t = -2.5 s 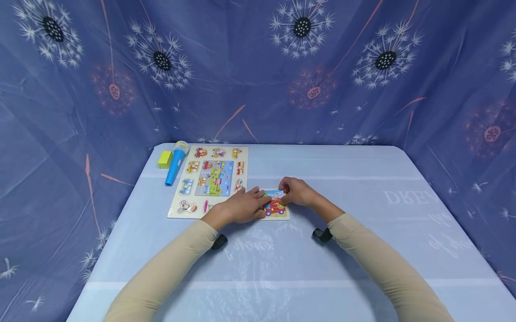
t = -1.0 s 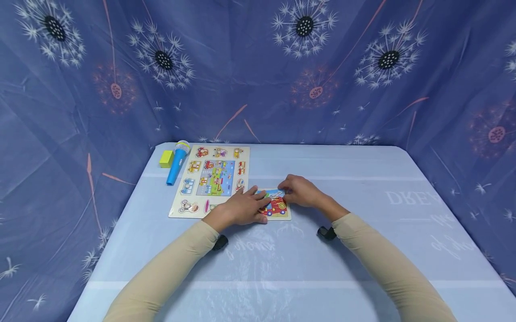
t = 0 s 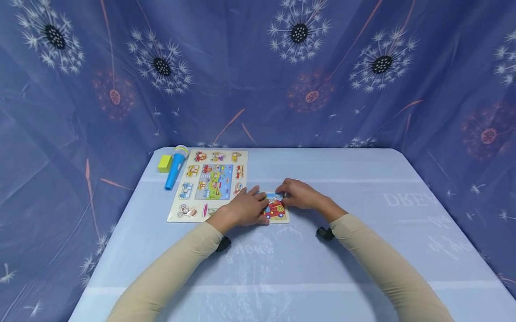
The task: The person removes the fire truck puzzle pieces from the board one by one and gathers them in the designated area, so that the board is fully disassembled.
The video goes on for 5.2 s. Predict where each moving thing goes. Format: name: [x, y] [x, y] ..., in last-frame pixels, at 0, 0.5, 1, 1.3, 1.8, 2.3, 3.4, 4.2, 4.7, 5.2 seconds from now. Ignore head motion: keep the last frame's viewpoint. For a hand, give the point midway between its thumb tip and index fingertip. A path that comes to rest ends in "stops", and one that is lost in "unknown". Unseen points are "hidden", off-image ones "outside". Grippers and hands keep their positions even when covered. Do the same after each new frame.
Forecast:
light blue puzzle piece with ladder tip: [278, 197] [278, 196] [281, 190] [291, 186] [323, 181] [347, 186] stops
right hand: [279, 199] [278, 198] [282, 191] [293, 187] [325, 181] [350, 188] [294, 188] [281, 213] stops

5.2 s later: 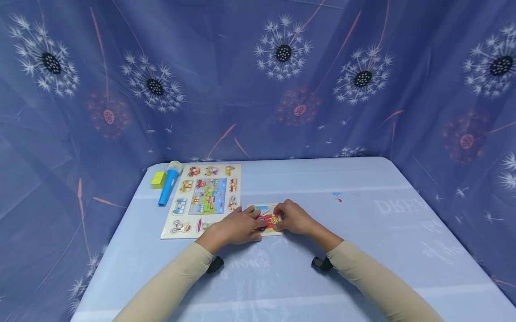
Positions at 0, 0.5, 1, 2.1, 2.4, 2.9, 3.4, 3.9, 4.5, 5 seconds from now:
red and yellow puzzle piece with truck cab: [274, 219] [274, 219] [274, 218] [285, 214] [303, 210] [336, 205] [342, 206] stops
right hand: [274, 224] [274, 224] [275, 222] [290, 216] [308, 211] [341, 207] [346, 208] [348, 206] [295, 214] [274, 232]

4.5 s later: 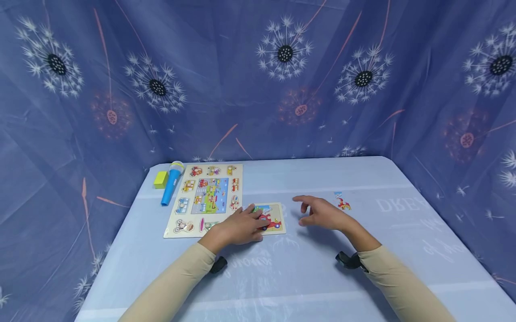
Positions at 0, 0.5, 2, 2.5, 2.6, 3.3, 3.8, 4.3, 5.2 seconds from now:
red puzzle piece with truck wheel: [277, 226] [277, 226] [277, 225] [277, 224] [280, 224] [309, 223] [348, 216] stops
right hand: [297, 213] [276, 230] [278, 229] [278, 228] [281, 228] [312, 228] [349, 221] [353, 220] [342, 201]

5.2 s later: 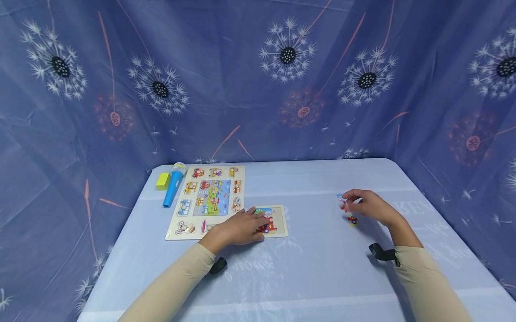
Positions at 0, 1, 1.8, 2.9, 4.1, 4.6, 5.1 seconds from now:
right hand: [345, 204] [287, 207] [269, 215] [267, 215] [267, 216] [268, 215] [274, 212]

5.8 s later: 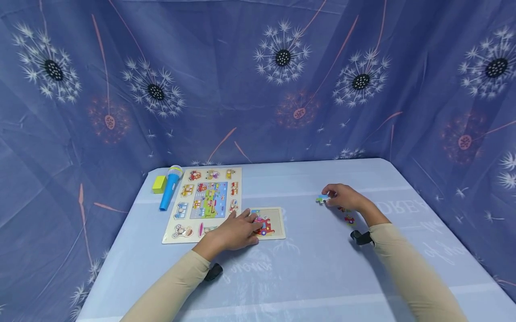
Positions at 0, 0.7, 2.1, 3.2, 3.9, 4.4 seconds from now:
left hand: [261, 235] [261, 236] [258, 235] [256, 224] [256, 224] [260, 236]
right hand: [325, 200] [327, 199] [271, 213] [265, 225] stops

